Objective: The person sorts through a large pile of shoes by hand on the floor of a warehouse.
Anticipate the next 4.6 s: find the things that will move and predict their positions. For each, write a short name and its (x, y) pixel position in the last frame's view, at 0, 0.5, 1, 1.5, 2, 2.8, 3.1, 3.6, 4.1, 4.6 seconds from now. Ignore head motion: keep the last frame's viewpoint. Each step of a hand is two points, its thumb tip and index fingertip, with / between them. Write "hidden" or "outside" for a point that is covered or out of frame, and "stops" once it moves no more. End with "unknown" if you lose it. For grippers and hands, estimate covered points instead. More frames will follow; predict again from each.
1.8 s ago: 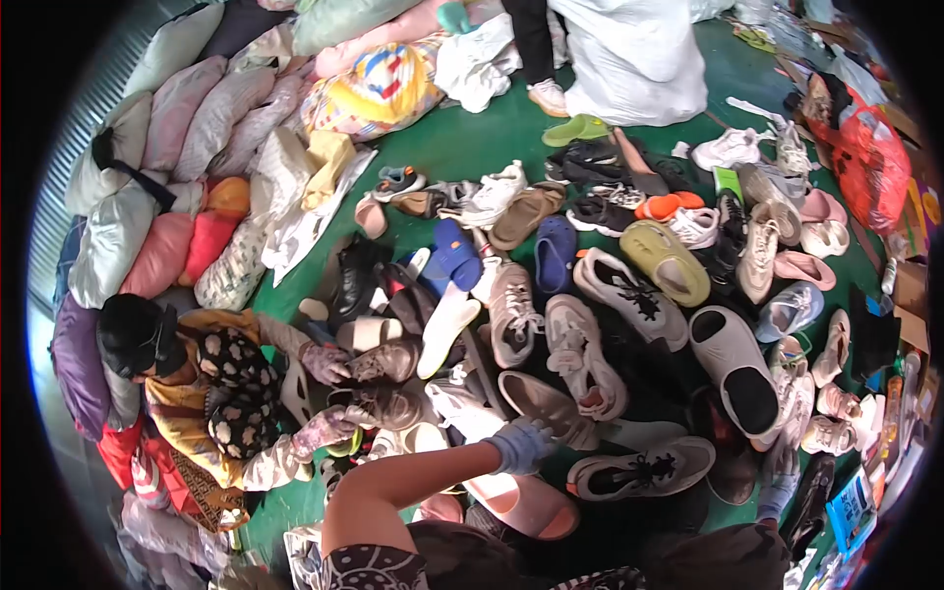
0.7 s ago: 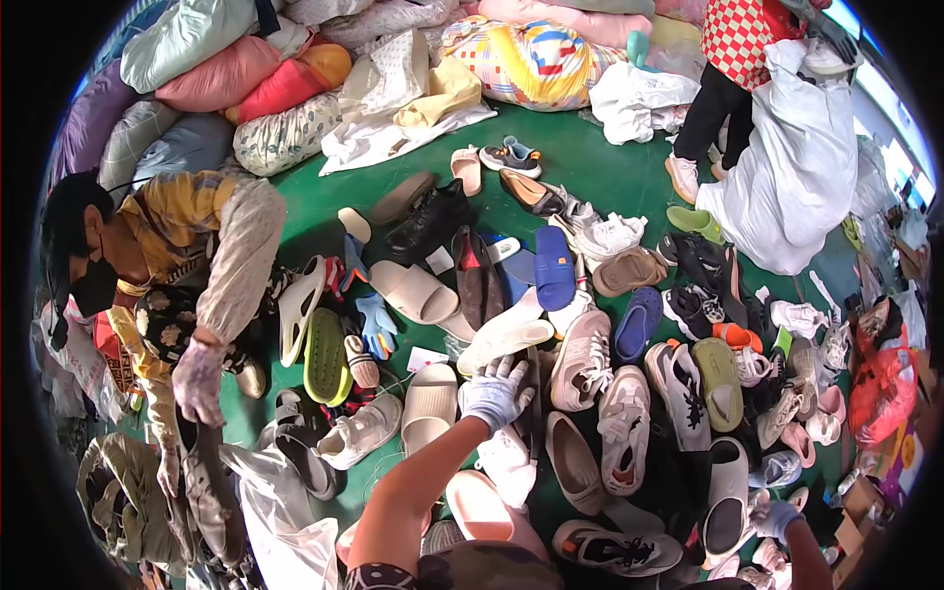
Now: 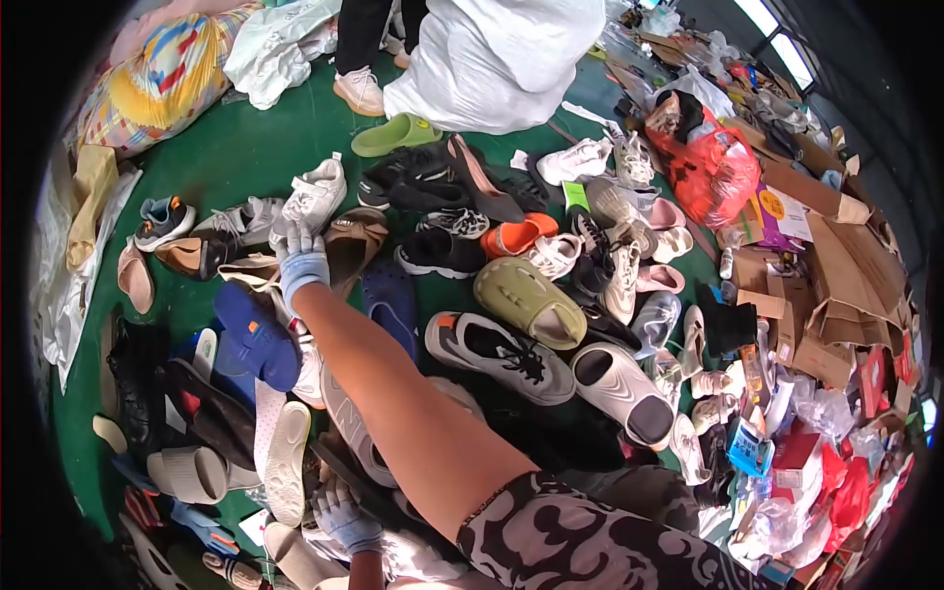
cream cross-strap flat shoe: (254, 270) (265, 267) (525, 384) (708, 334) (709, 332) (743, 351) (682, 378) (554, 420) (510, 427) (585, 393)
cream cross-strap flat shoe: (693, 339) (693, 339) (693, 339) (689, 343) (685, 336) (708, 341) (648, 341) (545, 367) (471, 380) (520, 345)
left hand: (365, 494)/(339, 481) (360, 494)/(340, 482) (359, 494)/(342, 485) (349, 506)/(328, 489) (422, 544)/(399, 523) (689, 391)/(637, 367) (697, 396)/(683, 364) (566, 433)/(561, 399) (556, 448)/(537, 414) (650, 413)/(616, 381)
right hand: (275, 280)/(281, 234) (290, 294)/(287, 289) (580, 375)/(572, 366) (726, 331)/(724, 318) (689, 347)/(705, 348) (761, 413)/(742, 370) (746, 407)/(706, 370) (675, 427)/(632, 390) (625, 439)/(569, 398) (632, 450)/(593, 395)

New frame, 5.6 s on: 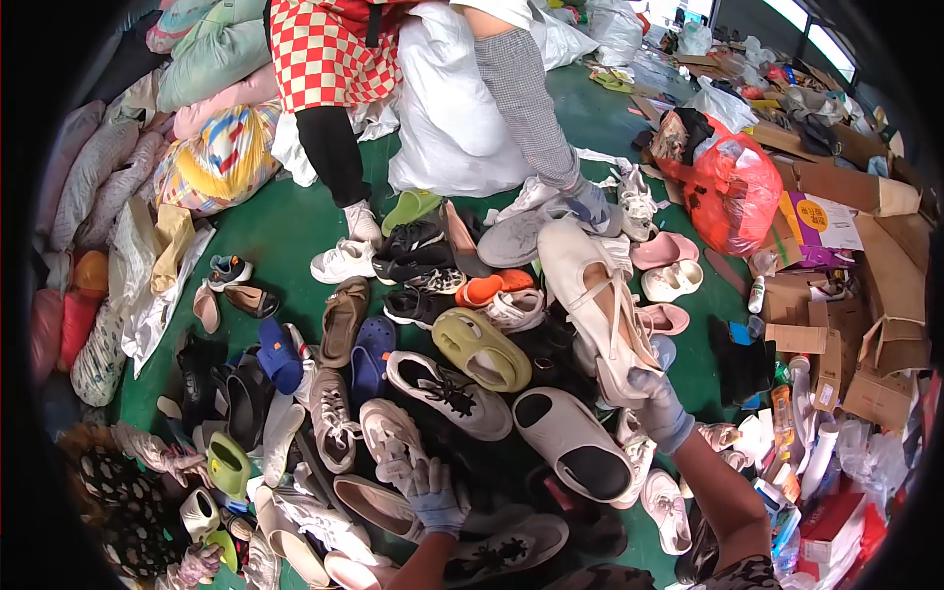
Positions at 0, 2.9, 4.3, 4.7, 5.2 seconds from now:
white slide with black insole: (574, 445) (574, 445) (579, 450) (609, 466) (625, 457)
left hand: (462, 485)/(446, 466) (465, 485)/(451, 471) (464, 486)/(447, 468) (437, 481)/(408, 459) (436, 492)/(402, 469)
right hand: (635, 379)/(620, 354) (483, 36)/(488, 56) (517, 442)/(504, 411) (556, 453)/(545, 424) (524, 503)/(514, 455)

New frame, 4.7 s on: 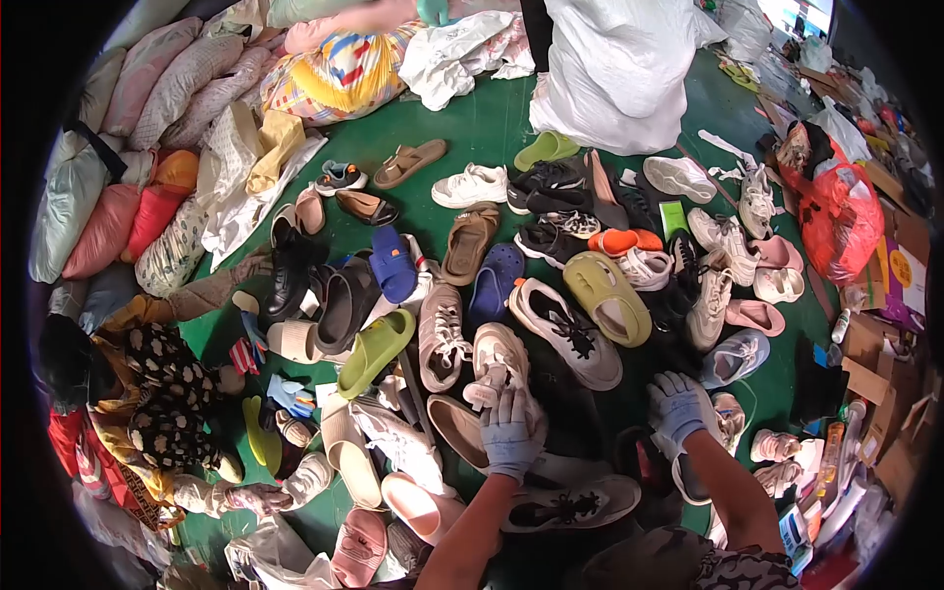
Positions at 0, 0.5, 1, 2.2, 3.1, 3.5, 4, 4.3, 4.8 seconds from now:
white slide with black insole: (693, 442) (709, 438) (709, 438) (709, 438) (709, 438) (730, 435) (716, 437) stops
black buckled boot: (568, 406) (568, 406) (568, 406) (654, 414) (604, 394) stops
gray sneaker with black laces: (568, 504) (568, 504) (568, 504) (568, 504) (568, 504) (568, 504) (562, 504) (583, 494) (625, 473)
pink slide sandal: (423, 509) (423, 509) (423, 509) (453, 525) (444, 523) (445, 523) (441, 517) (446, 520) (507, 522)
left hand: (540, 419)/(520, 389) (535, 430)/(509, 399) (573, 437)/(560, 406) (453, 499)/(452, 476) (444, 536)/(441, 515) (446, 527)/(444, 507) (442, 556)/(443, 539) (463, 542)/(463, 538) (499, 561)/(502, 561)
right hand: (652, 417)/(650, 386) (618, 457)/(624, 407) (643, 429)/(650, 419) (701, 432)/(695, 417) (629, 434)/(649, 389) (678, 450)/(685, 425) (545, 534)/(542, 495) (569, 517)/(543, 511) (599, 500)/(591, 500)

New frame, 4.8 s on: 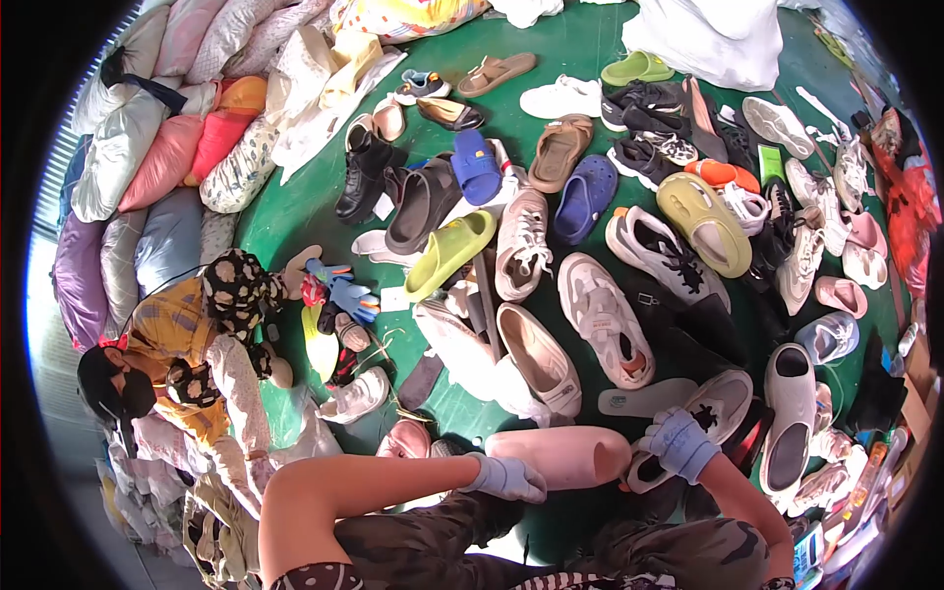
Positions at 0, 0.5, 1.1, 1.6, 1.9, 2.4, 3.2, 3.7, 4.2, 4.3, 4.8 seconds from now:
dark gray slide sandal: (423, 205) (423, 205) (423, 205) (406, 207) (383, 212) (299, 281) stops
blue slide sandal: (475, 165) (475, 165) (475, 165) (475, 165) (475, 165) (472, 167) (415, 164) stops
white sneaker with red and blue stripes: (507, 177) (507, 177) (507, 177) (507, 177) (507, 177) (507, 177) (490, 170) (499, 164) (485, 191) (482, 189) (449, 148)
green slide sandal: (450, 254) (450, 254) (450, 254) (450, 254) (450, 254) (450, 254) (450, 254) (450, 254) (450, 254) (450, 254) (403, 244)
left hand: (540, 500)/(543, 500) (443, 374)/(426, 344) (430, 324)/(422, 298) (407, 233)/(396, 232) (367, 232)/(351, 219) (467, 177)/(452, 177) (506, 191)/(478, 191) (503, 197)/(494, 192) (496, 215)/(488, 217) (493, 211)/(485, 211) (466, 256)/(457, 220)
right hand: (658, 451)/(650, 450) (677, 442)/(671, 444) (563, 432)/(554, 412) (567, 427)/(566, 415) (568, 435)/(572, 417) (566, 436)/(568, 414) (569, 430)/(574, 412) (558, 428)/(564, 416) (555, 432)/(563, 414) (559, 431)/(567, 414) (564, 427)/(570, 416)

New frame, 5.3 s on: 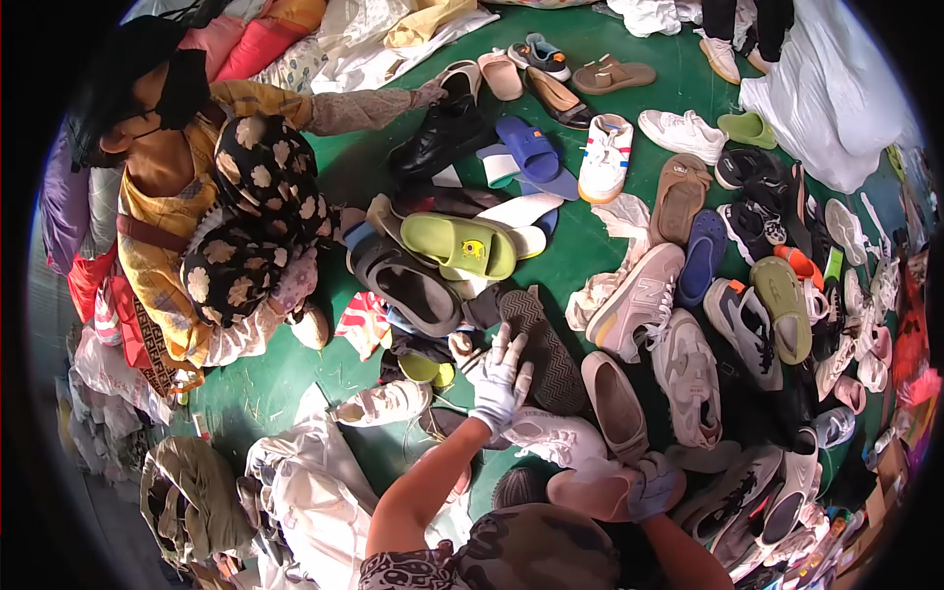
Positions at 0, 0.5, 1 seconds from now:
tan slide with black strap: (541, 348) (574, 295) (588, 270)
left hand: (526, 361)/(518, 329) (569, 339)/(589, 312) (550, 318)/(543, 311)

